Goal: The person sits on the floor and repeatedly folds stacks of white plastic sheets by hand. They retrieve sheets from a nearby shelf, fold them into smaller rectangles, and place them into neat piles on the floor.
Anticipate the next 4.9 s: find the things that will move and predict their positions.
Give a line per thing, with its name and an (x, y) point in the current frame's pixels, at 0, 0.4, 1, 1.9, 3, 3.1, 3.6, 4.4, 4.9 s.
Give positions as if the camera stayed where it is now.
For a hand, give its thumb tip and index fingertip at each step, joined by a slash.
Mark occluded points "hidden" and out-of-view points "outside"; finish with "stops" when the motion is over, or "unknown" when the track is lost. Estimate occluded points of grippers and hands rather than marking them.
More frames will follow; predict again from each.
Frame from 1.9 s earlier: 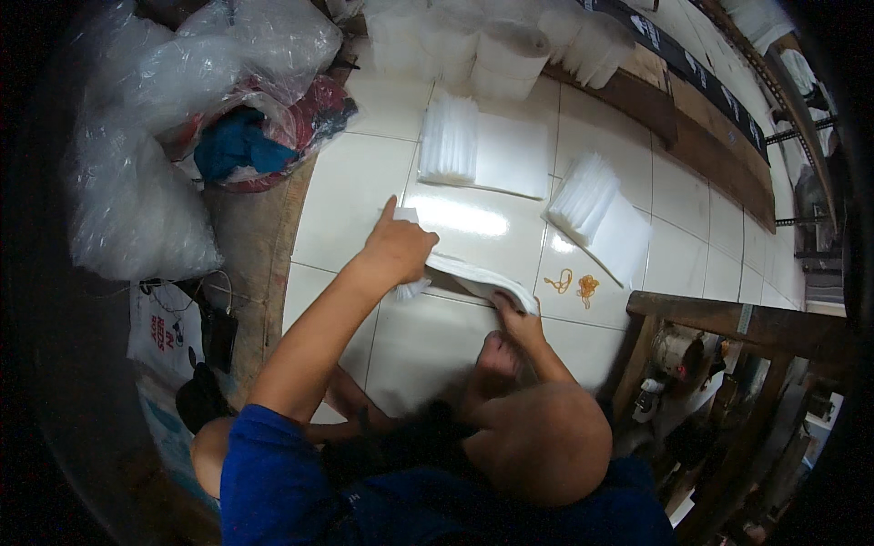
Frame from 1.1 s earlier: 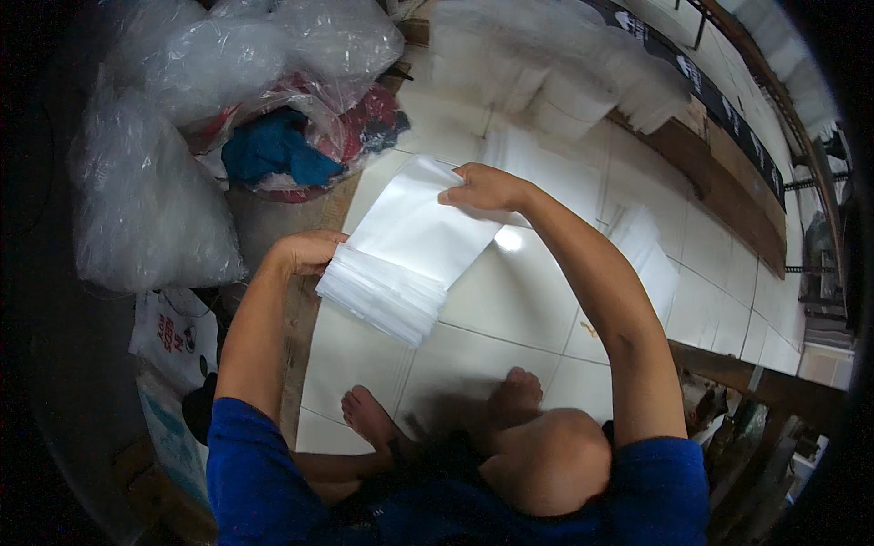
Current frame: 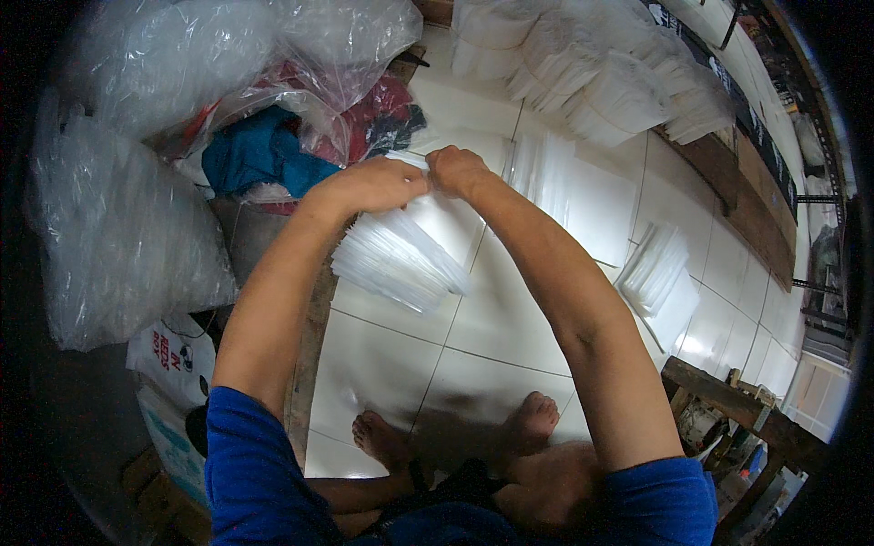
stack of white plastic bags: (404, 229) (402, 220) (404, 213) (416, 202) (418, 219) stops
left hand: (427, 197)/(418, 197) (455, 296)/(450, 266) (439, 309)/(446, 263) unknown
right hand: (439, 181)/(436, 167) (438, 179)/(435, 168) (428, 175)/(424, 146) (444, 239)/(440, 233) unknown

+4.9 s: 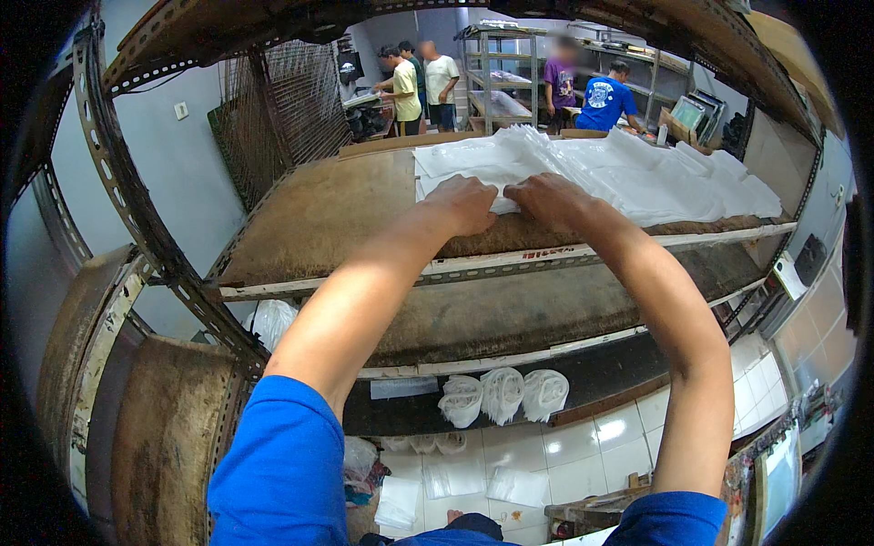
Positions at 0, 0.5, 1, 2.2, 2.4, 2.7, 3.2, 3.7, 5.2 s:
stack of white plastic bags: (503, 191) (501, 228) (472, 232) (466, 236) (478, 233) (478, 237) (367, 522) outside (443, 540)
stack of white plastic bags: (489, 152) (489, 152) (468, 156) (469, 153) (477, 145) (479, 130) (433, 421) (411, 531) outside
left hand: (492, 218)/(480, 204) (441, 256)/(441, 252) (430, 281)/(439, 258) (438, 274)/(442, 257) (439, 271)/(444, 254) (437, 259)/(441, 246) (344, 506)/(348, 501) outside (431, 542)/(432, 539)
right hand: (523, 204)/(518, 201) (512, 183)/(502, 177) (510, 181)/(495, 164) (503, 173)/(499, 167) (498, 160)/(495, 153) (506, 98)/(492, 84) unknown

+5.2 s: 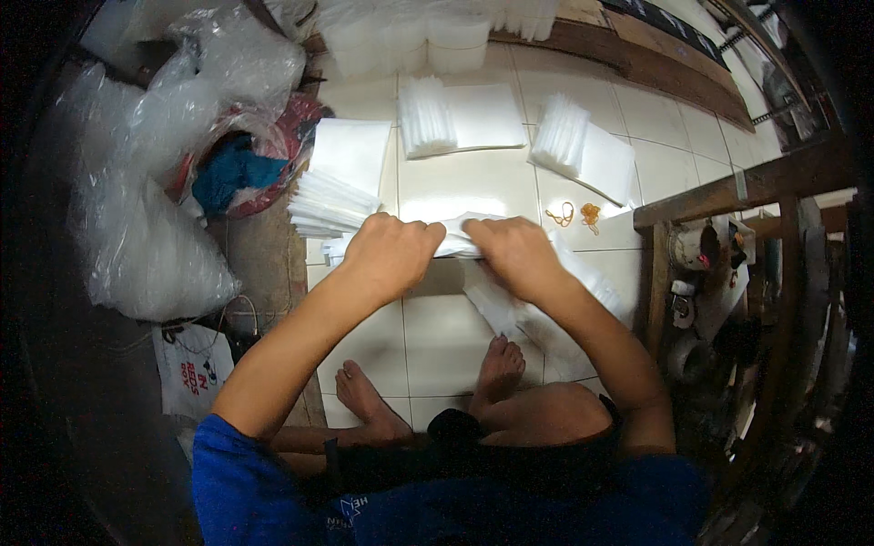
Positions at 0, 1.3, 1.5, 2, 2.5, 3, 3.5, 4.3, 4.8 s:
stack of white plastic bags: (453, 239) (436, 243) (433, 247) (443, 220) (459, 214) (465, 226) (464, 231) (462, 217) (421, 227)
left hand: (418, 251)/(420, 241) (391, 273)/(391, 249) (384, 276)/(379, 243) (414, 258)/(401, 245) (425, 232)/(414, 226) (432, 259)/(413, 226) (418, 258)/(418, 232) (427, 246)/(419, 228) (366, 194)/(372, 160)
right hand: (482, 251)/(473, 228) (486, 237)/(472, 231) (497, 223)/(490, 221) (496, 220)/(482, 202) (511, 231)/(489, 211) (505, 242)/(490, 212) (505, 230)/(491, 208) (503, 232)/(494, 212) (551, 224)/(504, 191)

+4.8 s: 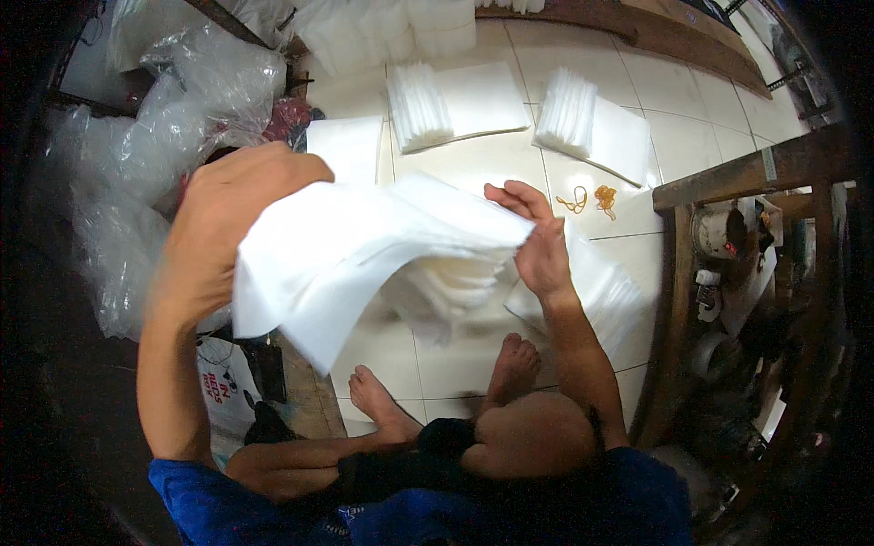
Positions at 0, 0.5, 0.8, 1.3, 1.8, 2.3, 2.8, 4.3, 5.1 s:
stack of white plastic bags: (382, 253) (394, 231) (420, 236) (430, 249) (418, 220) (451, 233) (451, 230) (450, 215) (449, 222)
left hand: (315, 223)/(316, 184) (332, 186)/(329, 183) (364, 213)/(361, 216) (372, 277)/(375, 257) (372, 259)/(369, 243) (431, 272)/(403, 234) (422, 267)/(410, 246) (420, 261)/(396, 223) (432, 260)/(393, 224)
right hand: (552, 221)/(498, 185) (551, 232)/(482, 214) (534, 228)/(513, 199) (493, 262)/(520, 164) (474, 211)/(451, 179) (479, 232)/(439, 187) (486, 221)/(446, 185) (488, 205)/(466, 188) (472, 227)/(449, 181)

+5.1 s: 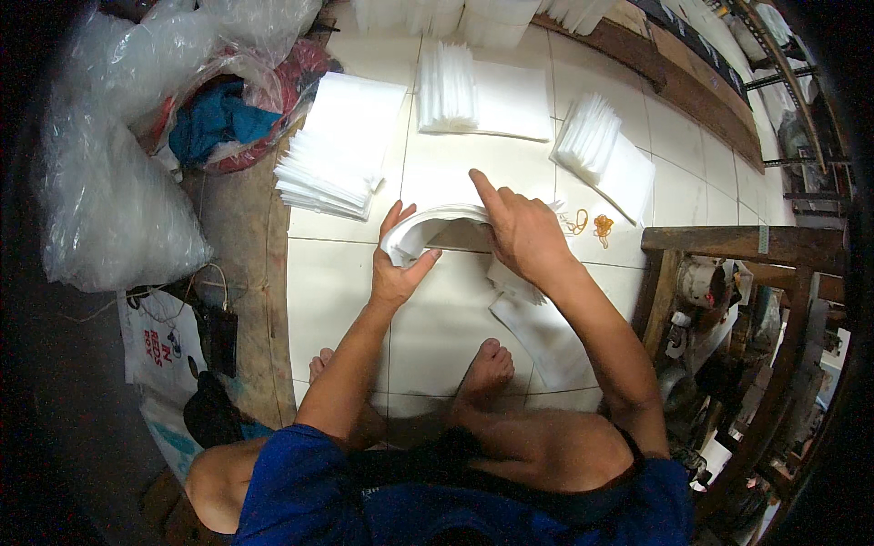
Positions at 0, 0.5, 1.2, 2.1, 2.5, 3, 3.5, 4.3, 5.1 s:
stack of white plastic bags: (464, 216) (463, 207) (473, 202) (477, 215) (467, 213) (476, 206) (478, 206) (479, 213) (473, 192)
left hand: (434, 251)/(399, 203) (428, 238)/(418, 213) (434, 250)/(425, 219) (426, 244)/(427, 224) (433, 237)/(412, 196) (441, 254)/(424, 207) (439, 240)/(428, 205) (440, 237)/(434, 208) (511, 83)/(499, 42)
right hand: (489, 226)/(481, 174) (494, 223)/(482, 204) (474, 244)/(456, 221) (501, 219)/(477, 172) (508, 219)/(500, 196) (518, 221)/(513, 189) (512, 222)/(512, 194) (512, 232)/(508, 199) (580, 183)/(510, 168)

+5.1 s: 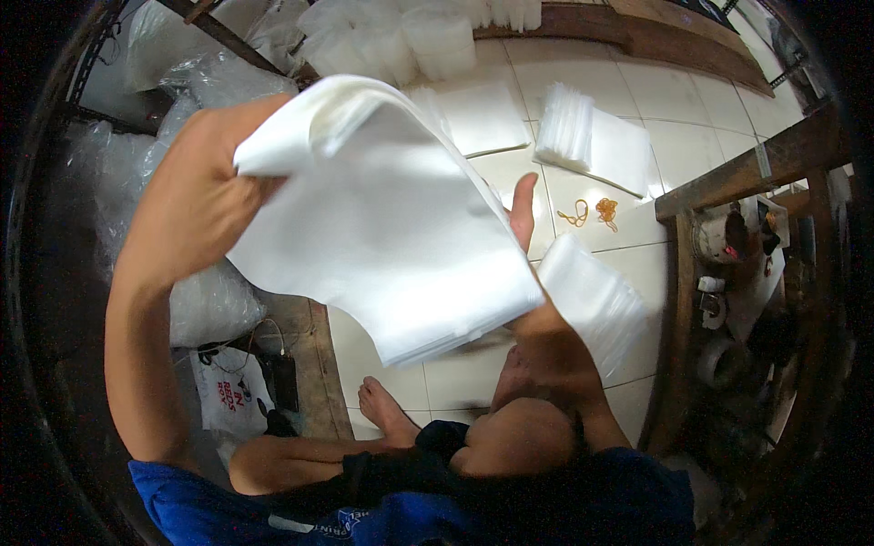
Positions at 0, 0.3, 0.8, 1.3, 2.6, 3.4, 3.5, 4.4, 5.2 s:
stack of white plastic bags: (389, 225) (379, 243) (367, 280) (336, 204) (347, 212) (349, 216) (350, 216) (347, 224) (346, 235)
left hand: (308, 166)/(311, 135) (309, 188)/(306, 200) (312, 280)/(315, 286) (316, 234)/(324, 238) (327, 229)/(341, 259) (323, 236)/(339, 248) (324, 235)/(338, 249) (323, 246)/(340, 252) (320, 253)/(342, 254)
right hand: (532, 178)/(453, 189) (531, 240)/(463, 233) (416, 235)/(430, 204) (320, 154)/(320, 147) (320, 175)/(334, 148) (326, 179)/(339, 154) (325, 180)/(339, 155) (320, 185)/(337, 158) (315, 198)/(335, 174)

